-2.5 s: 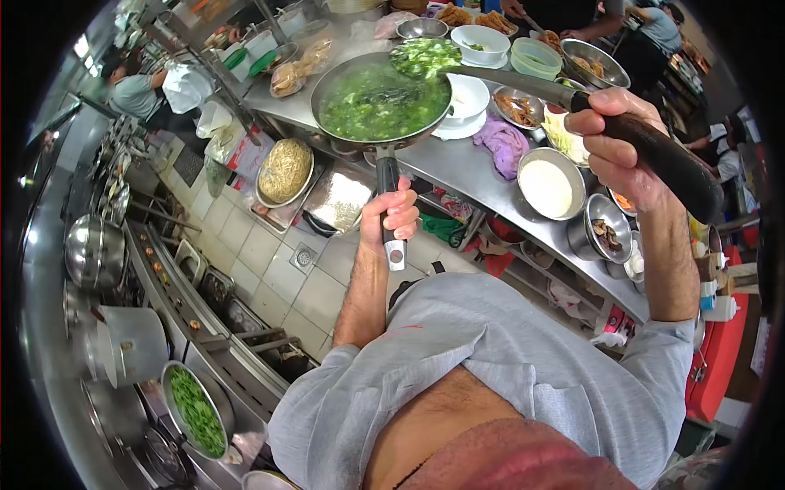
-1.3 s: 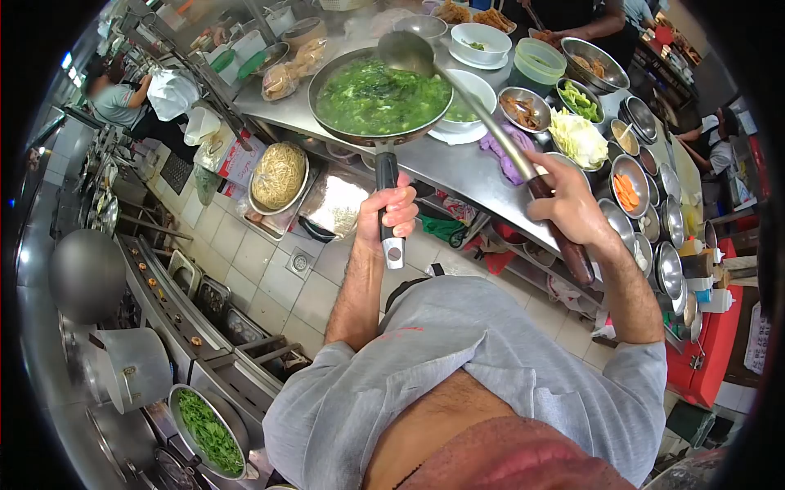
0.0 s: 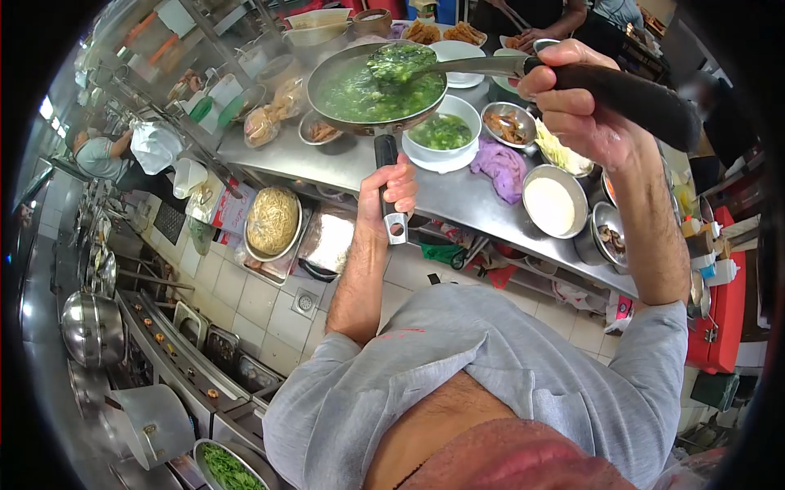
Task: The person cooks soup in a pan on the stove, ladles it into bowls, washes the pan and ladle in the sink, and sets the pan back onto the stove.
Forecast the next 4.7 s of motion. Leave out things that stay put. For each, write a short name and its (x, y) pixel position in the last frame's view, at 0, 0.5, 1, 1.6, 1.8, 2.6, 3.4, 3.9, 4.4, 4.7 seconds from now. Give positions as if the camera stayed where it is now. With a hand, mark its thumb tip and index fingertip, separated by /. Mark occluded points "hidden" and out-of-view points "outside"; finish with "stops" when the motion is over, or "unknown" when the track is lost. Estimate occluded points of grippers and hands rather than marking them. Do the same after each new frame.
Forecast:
frying pan with black handle: (377, 88) (383, 50) (373, 39) (378, 35) (384, 32) (375, 43) (351, 98) (347, 100) (353, 92) (349, 91)
long metal ladle with dark wooden handle: (515, 66) outside outside (466, 69) (472, 49) (431, 46) (503, 122) (474, 156) (427, 143) (438, 119)
left hand: (398, 165)/(398, 161) (399, 108)/(399, 108) (381, 92)/(383, 92) (384, 82)/(386, 81) (389, 78)/(389, 77) (380, 103)/(381, 102) (372, 178)/(372, 173) (367, 177)/(366, 173) (375, 165)/(374, 162) (372, 163)/(370, 161)
right hand: (548, 46)/(551, 70) outside outside (469, 100)/(478, 85) (482, 93)/(491, 72) (465, 47)/(465, 55) (554, 136)/(544, 145) (490, 235)/(495, 194) (456, 184)/(454, 173) (485, 118)/(485, 133)

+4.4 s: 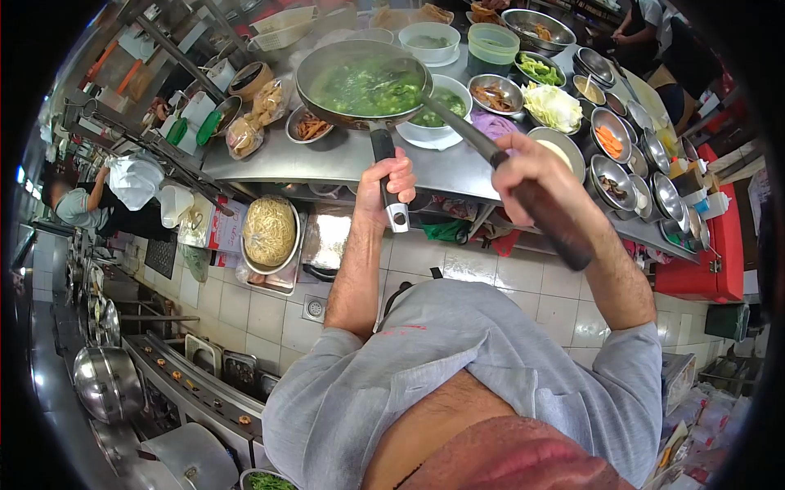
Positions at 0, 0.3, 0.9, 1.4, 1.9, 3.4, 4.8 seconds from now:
frying pan with black handle: (363, 83) (357, 83) (342, 78) (350, 75) (364, 48) outside outside
long metal ladle with dark wooden handle: (469, 132) (492, 109) (513, 107) (500, 147) (458, 66) outside (433, 6)
left hand: (399, 159)/(397, 157) (393, 157)/(391, 155) (380, 151)/(377, 149) (382, 147)/(381, 143) (391, 115)/(395, 108) (380, 33)/(375, 34) (397, 41)/(391, 40)
right hand: (507, 174)/(498, 161) (540, 107)/(543, 123) (565, 129)/(558, 131) (528, 228)/(526, 182) (504, 102)/(477, 68) outside (446, 34)/(450, 19)

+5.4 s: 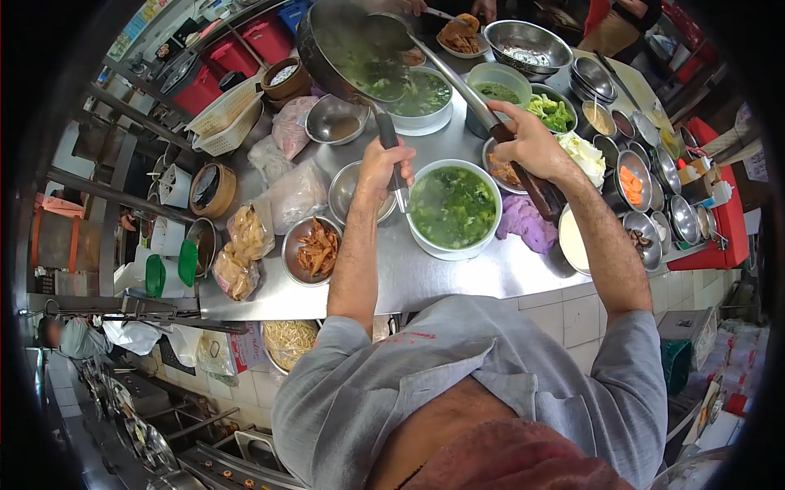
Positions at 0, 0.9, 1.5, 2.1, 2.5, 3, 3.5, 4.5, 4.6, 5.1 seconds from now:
frying pan with black handle: (352, 59) (356, 63) (359, 54) (365, 61) (409, 126) (458, 206) (438, 182) (423, 191) (418, 192) (394, 260)
long metal ladle with dark wooden handle: (464, 91) (473, 94) (520, 109) (485, 69) (572, 180) (580, 252) (597, 308) (614, 296) (613, 290) (594, 328)
left hand: (412, 152)/(401, 146) (405, 153)/(396, 148) (408, 151)/(398, 144) (396, 167)/(394, 157) (442, 284)/(433, 269) (477, 342)/(466, 332) (453, 330)/(443, 314) (435, 347)/(425, 332) (434, 346)/(424, 330) (424, 346)/(428, 331)
right hand: (502, 152)/(491, 107) (515, 147)/(498, 103) (596, 162)/(561, 129) (544, 123)/(515, 76) (657, 235)/(633, 202) (609, 319)/(607, 281) (640, 356)/(634, 333) (682, 337)/(662, 320) (675, 347)/(662, 323) (590, 409)/(585, 365)

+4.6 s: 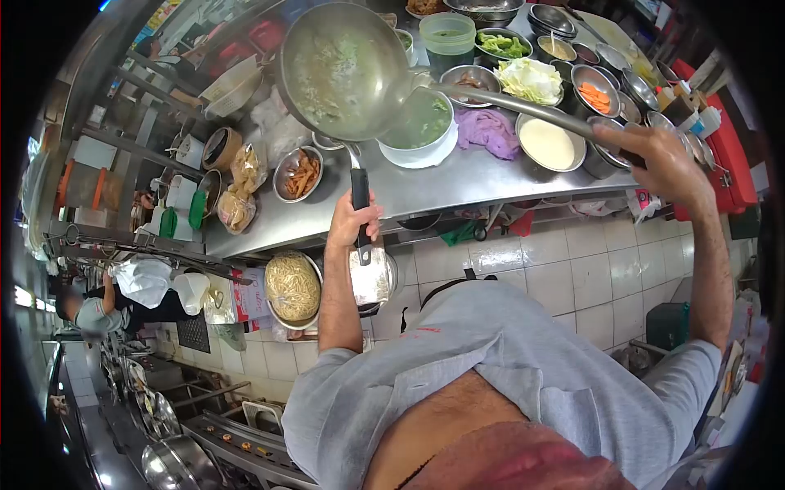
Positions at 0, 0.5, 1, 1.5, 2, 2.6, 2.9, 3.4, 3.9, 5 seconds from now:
frying pan with black handle: (343, 73) (298, 75) (476, 39) (440, 64) (257, 146) (259, 138) (271, 132) (273, 130) (278, 128) (274, 138)
long metal ladle with dark wooden handle: (525, 107) (518, 145) (650, 180) (607, 112) (424, 56) (402, 45) (402, 28) (466, 129) (476, 153) (465, 142)
left hand: (380, 209)/(371, 197) (340, 161)/(343, 149) (480, 126)/(491, 123) (449, 183)/(467, 167) (311, 224)/(313, 210) (303, 211)/(307, 199) (309, 202)/(313, 192) (312, 198)/(315, 186) (315, 198)/(316, 187) (322, 209)/(319, 201)
right hand: (643, 170)/(603, 133) (559, 260)/(538, 208) (661, 271)/(640, 228) (618, 152)/(613, 158) (434, 88)/(439, 84) (413, 44)/(417, 50) (423, 27)/(426, 37) (524, 191)/(499, 166) (527, 228)/(507, 190) (544, 176)/(497, 169)

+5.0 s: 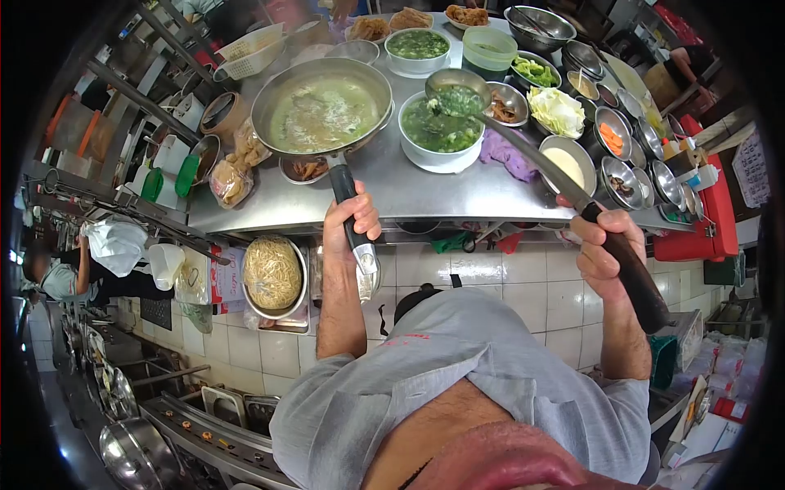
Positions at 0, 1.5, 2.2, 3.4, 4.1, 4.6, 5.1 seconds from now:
frying pan with black handle: (323, 108) (331, 73) (334, 69) (366, 58) (656, 161) (724, 316) (714, 387)
long metal ladle with dark wooden handle: (546, 167) (450, 66) (454, 32) (470, 89) (644, 264) (694, 348) (696, 383)
left hand: (361, 197)/(358, 188) (364, 154)/(364, 147) (368, 139)/(368, 134) (399, 130)/(401, 124) (612, 258)/(614, 245) (689, 329)/(692, 331) (704, 364)/(702, 371)
right hand: (607, 214)/(568, 198) (457, 98)/(458, 90) (470, 30)/(473, 37) (516, 139)/(498, 114) (664, 348)/(676, 307) (687, 383)/(695, 368) (704, 390)/(696, 388)

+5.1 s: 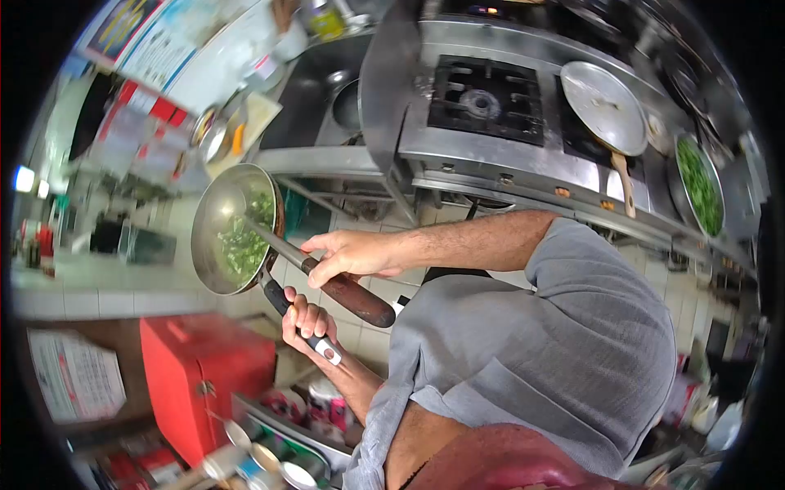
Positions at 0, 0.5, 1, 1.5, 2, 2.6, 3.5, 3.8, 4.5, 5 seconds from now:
frying pan with black handle: (238, 229) (287, 51) (479, 68) (503, 98) hidden hidden hidden hidden hidden hidden
long metal ladle with dark wooden handle: (292, 252) (342, 109) (501, 133) (520, 138) (520, 138) hidden hidden hidden hidden hidden
left hand: (289, 310)/(290, 294) (299, 156)/(311, 141) (460, 144)/(463, 144) (485, 133)/(488, 141) (531, 268)/(531, 275) (587, 403)/(586, 402) (599, 349)/(595, 354) (569, 350)/(565, 356) (562, 362)/(558, 369) (560, 368)/(556, 374)
right hand: (312, 284)/(305, 258) (333, 155)/(338, 123) (505, 154)/(504, 142) (549, 285)/(547, 284) (519, 408)/(518, 403) (488, 457)/(488, 454) (583, 441)/(585, 448) (587, 455)/(590, 458) outside outside

